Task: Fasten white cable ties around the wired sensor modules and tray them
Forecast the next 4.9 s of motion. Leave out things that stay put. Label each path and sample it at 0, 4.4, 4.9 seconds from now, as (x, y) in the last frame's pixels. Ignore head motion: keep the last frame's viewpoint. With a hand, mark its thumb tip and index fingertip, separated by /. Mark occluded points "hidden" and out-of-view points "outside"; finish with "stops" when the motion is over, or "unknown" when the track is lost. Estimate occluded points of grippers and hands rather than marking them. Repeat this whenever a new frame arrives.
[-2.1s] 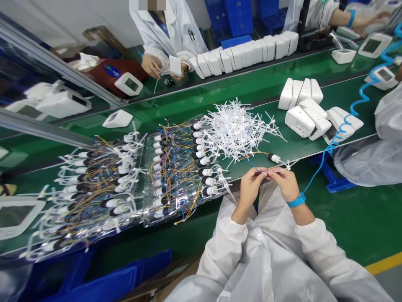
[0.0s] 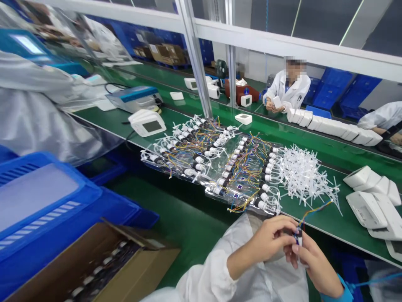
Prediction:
left hand: (297, 242)/(301, 236) (217, 185)/(222, 185) (215, 167)/(219, 169)
right hand: (291, 241)/(285, 237) (331, 210)/(330, 209) unknown

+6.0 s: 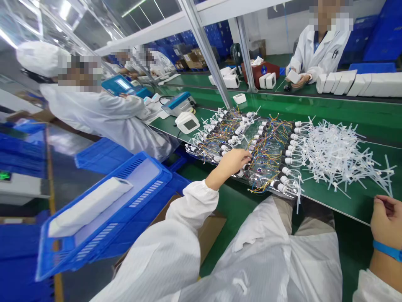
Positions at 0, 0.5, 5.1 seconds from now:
left hand: (249, 159)/(251, 159) (252, 160)/(253, 162) (245, 147)/(242, 150)

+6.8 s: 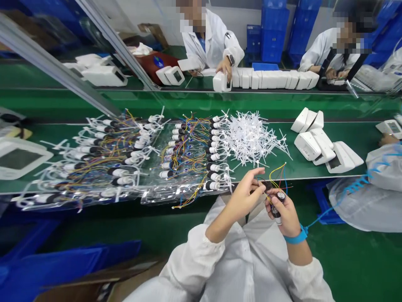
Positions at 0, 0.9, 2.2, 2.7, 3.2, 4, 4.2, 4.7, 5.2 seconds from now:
black and white wired module: (275, 210) (266, 213) hidden hidden hidden (256, 188) (256, 174) (253, 170) (256, 179)
black and white wired module: (281, 197) (280, 200) (299, 158) stops
left hand: (268, 186)/(267, 169) (252, 190)/(256, 196) outside unknown
right hand: (271, 196)/(268, 194) (277, 199)/(273, 193) (292, 158)/(296, 152) (294, 167)/(296, 158) (262, 164)/(261, 163) (272, 164)/(274, 164) (278, 161)/(279, 159) (273, 165)/(275, 160) (271, 173)/(273, 171)

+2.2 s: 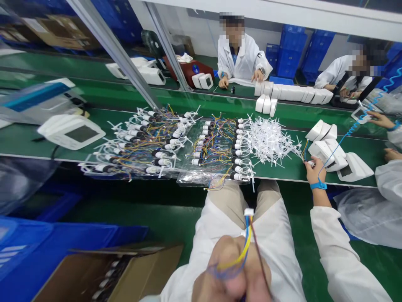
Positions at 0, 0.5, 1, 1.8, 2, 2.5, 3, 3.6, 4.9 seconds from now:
black and white wired module: hidden hidden hidden (276, 181) (276, 169) (273, 166) (275, 174) (271, 178) (263, 185)
white cross-shaped cable tie: hidden hidden hidden (286, 163) (292, 159) (291, 160) (289, 167) (285, 166) (283, 185)
right hand: (306, 162)/(309, 158) (308, 170)/(309, 162) (277, 165)/(276, 164) (289, 164)/(290, 165) (295, 161)/(296, 161) (290, 165)/(292, 161) (289, 171)/(291, 169) (290, 187)/(288, 183) (269, 187)/(267, 183)

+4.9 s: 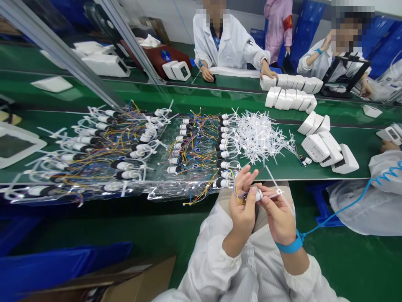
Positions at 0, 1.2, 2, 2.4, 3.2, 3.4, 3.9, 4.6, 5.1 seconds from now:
black and white wired module: (255, 195) hidden (267, 189) (266, 188) (265, 191) (264, 191) stops
white cross-shaped cable tie: (278, 191) (282, 184) (291, 195) (291, 194) (291, 191) (289, 195) (287, 199) (288, 194) (287, 195)
left hand: (253, 187)/(250, 174) (269, 190)/(281, 179) (275, 193)/(273, 188) (263, 184)/(264, 183) stops
right hand: (262, 197)/(260, 190) (269, 189)/(266, 188) (274, 190)/(272, 185) unknown

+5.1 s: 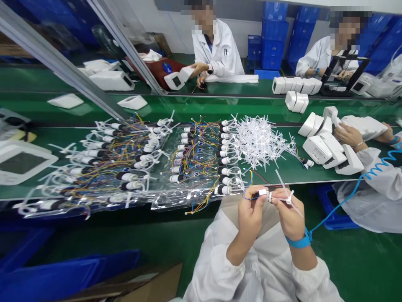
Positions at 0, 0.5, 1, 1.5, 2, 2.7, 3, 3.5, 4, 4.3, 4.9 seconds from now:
black and white wired module: (264, 195) (264, 197) (269, 198) (265, 192) (262, 186) (258, 199) (256, 206) (255, 210) (255, 210) (256, 208) (259, 206)
white cross-shaped cable tie: (289, 200) (289, 203) (289, 208) (287, 198) (281, 195) (281, 200) (280, 210) (263, 212) (261, 212) (260, 209) (263, 207)
left hand: (264, 192)/(265, 191) (263, 193)/(266, 194) (270, 198)/(272, 197) (263, 185)/(267, 190) (261, 183)/(264, 184) (260, 192)/(261, 194) (260, 204)/(261, 206) (257, 207)/(258, 208) (256, 202)/(257, 205) (256, 200)/(259, 203) (259, 198)/(262, 201)
right hand: (272, 198)/(272, 199) (273, 200)/(273, 201) (275, 203)/(275, 205) (272, 197)/(273, 196) (268, 193)/(268, 191) (290, 204)/(287, 178) (277, 201)/(276, 188) (266, 212)/(261, 207) (265, 206)/(261, 205) (263, 202)/(260, 202) (265, 201)/(262, 201)

